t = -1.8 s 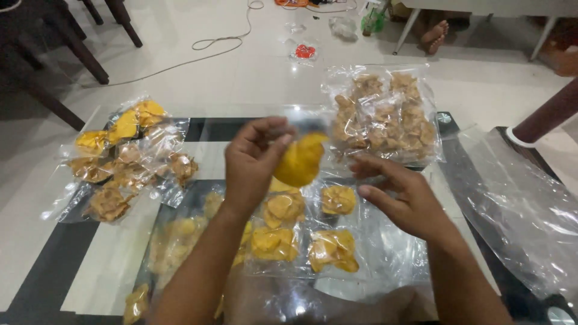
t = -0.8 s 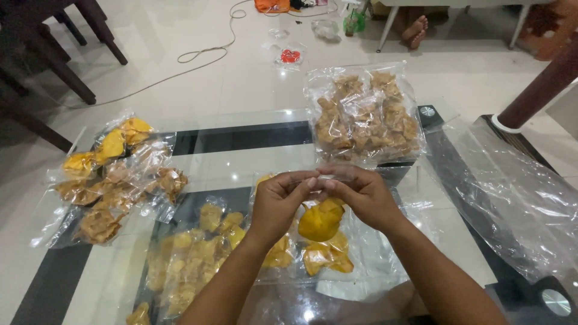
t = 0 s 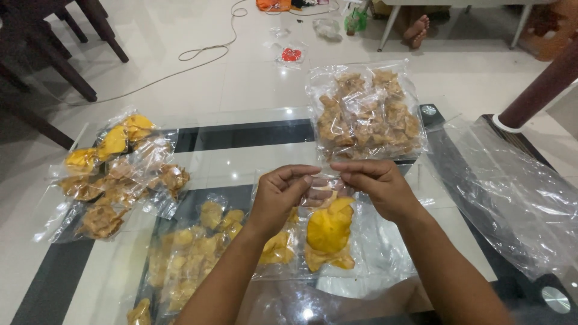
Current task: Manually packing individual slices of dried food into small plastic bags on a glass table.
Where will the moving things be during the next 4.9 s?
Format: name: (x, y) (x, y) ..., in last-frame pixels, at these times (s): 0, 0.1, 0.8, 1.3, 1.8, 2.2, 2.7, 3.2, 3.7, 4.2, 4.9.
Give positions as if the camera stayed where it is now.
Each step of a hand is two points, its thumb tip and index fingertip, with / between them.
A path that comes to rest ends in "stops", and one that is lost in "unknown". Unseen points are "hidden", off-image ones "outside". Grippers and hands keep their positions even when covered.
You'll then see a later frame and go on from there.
small zip bag of yellow slices: (329, 217) (329, 217) (329, 213) (330, 212) (333, 214) (333, 198) (340, 208) (334, 205) (327, 202) (330, 194) (316, 191)
left hand: (307, 179)/(317, 168) (305, 179)/(316, 163) (320, 182)/(318, 176) (320, 185)/(320, 171) (315, 188)/(321, 174) (312, 184)/(322, 172) (309, 186)/(322, 176) (312, 181)/(316, 173) (312, 184)/(314, 168) (325, 204)/(320, 183) (315, 187)/(312, 162)
right hand: (344, 177)/(335, 164) (345, 177)/(335, 165) (347, 186)/(336, 179) (342, 182)/(335, 173) (345, 182)/(340, 171) (352, 178)/(346, 164) (356, 175)/(354, 167) (349, 176)/(346, 171) (342, 181)/(334, 165) (346, 177)/(342, 160) (345, 180)/(322, 181)

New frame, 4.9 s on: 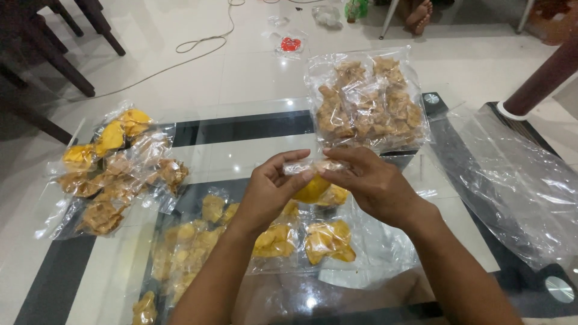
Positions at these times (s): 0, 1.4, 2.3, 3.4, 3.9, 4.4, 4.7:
small zip bag of yellow slices: (312, 182) (327, 151) (433, 211) (360, 216) (350, 188) (333, 187) (322, 186)
left hand: (311, 178)/(308, 153) (340, 198)/(334, 150) (265, 203)/(252, 183) (275, 203)/(257, 183) (276, 204)/(257, 182) stops
right hand: (342, 171)/(319, 172) (345, 160)/(347, 139) (453, 203)/(452, 191) (357, 197)/(333, 184) (374, 193)/(370, 174) (351, 185)/(353, 176) (347, 184)/(350, 180)

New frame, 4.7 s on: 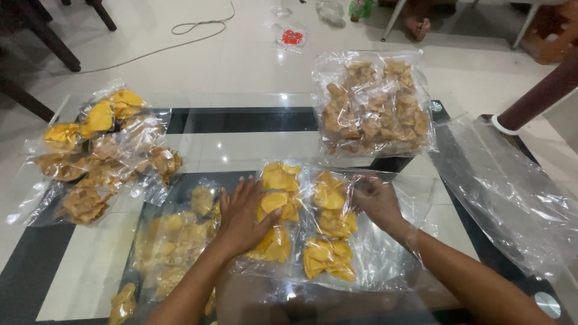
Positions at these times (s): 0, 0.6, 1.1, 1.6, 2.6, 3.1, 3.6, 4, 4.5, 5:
small zip bag of yellow slices: (330, 191) (329, 191) (329, 191) (329, 191) (333, 210) (332, 216) (331, 221) (336, 235) (338, 236) (342, 235)
large clear bag holding yellow packets: (330, 227) (330, 227) (330, 227) (331, 236) (326, 251) (326, 253) (294, 231) (294, 238) (299, 235) (302, 235)
left hand: (280, 208)/(260, 184) (320, 257)/(303, 203) (342, 280)/(331, 224) (337, 288)/(345, 244) outside outside/(297, 322) (261, 314)/(265, 310) (249, 291)/(257, 300) (277, 305)/(275, 281) (283, 309)/(261, 262)
right hand: (350, 190)/(353, 186) (367, 233)/(370, 206) (355, 239)/(352, 226) (374, 232)/(368, 198) (377, 211)/(380, 216) (390, 233)/(377, 224) (378, 215)/(374, 220) (371, 223)/(375, 230) (374, 226)/(375, 235) (379, 233)/(380, 228)

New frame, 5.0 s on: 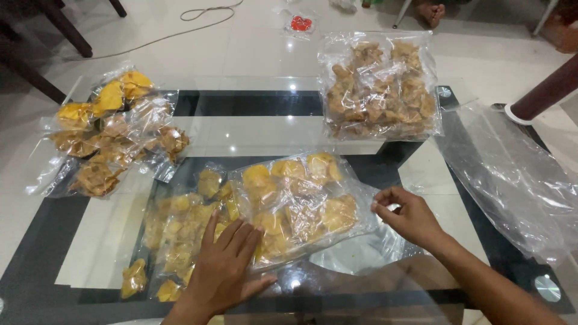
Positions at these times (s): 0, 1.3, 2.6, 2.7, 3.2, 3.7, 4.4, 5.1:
large clear bag holding yellow packets: (298, 208) (291, 177) (262, 125) (264, 120) (258, 112) stops
small zip bag of yellow slices: (75, 115) (75, 115) (75, 115) (75, 115) (75, 115) (76, 118) (78, 123) (192, 160)
small zip bag of yellow slices: (109, 97) (109, 97) (109, 97) (109, 97) (109, 97) (109, 97) (67, 89) (151, 186)
small zip bag of orange-yellow slices: (135, 84) (135, 84) (135, 84) (135, 84) (135, 84) (135, 84) (135, 84) (126, 77)
left hand: (279, 275)/(259, 231) (223, 202)/(223, 202) (196, 182)/(189, 171) (192, 183)/(186, 172) (161, 148)/(148, 138) (127, 97)/(73, 86) (79, 111)/(43, 92) (162, 103)/(140, 78)
right hand: (375, 210)/(376, 206) (362, 174)/(360, 180) (287, 159)/(273, 141) (287, 152)/(273, 135) (296, 181)/(281, 157) (355, 225)/(358, 189) stops

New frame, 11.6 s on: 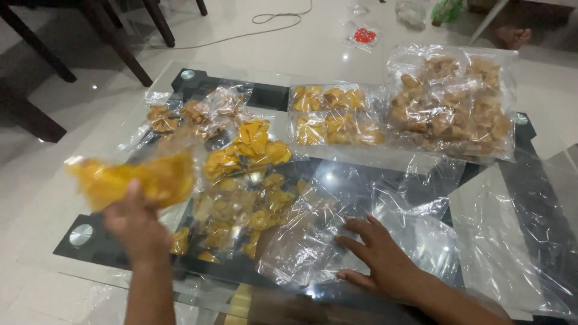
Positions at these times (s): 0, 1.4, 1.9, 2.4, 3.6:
large empty clear plastic bag: (397, 230) (381, 224) stops
bunch of yellow slice packets: (134, 179) (220, 132) stops
right hand: (341, 275)/(339, 238) (329, 269)/(325, 233) (327, 266)/(325, 232) (327, 266)/(324, 231) (333, 273)/(327, 237)

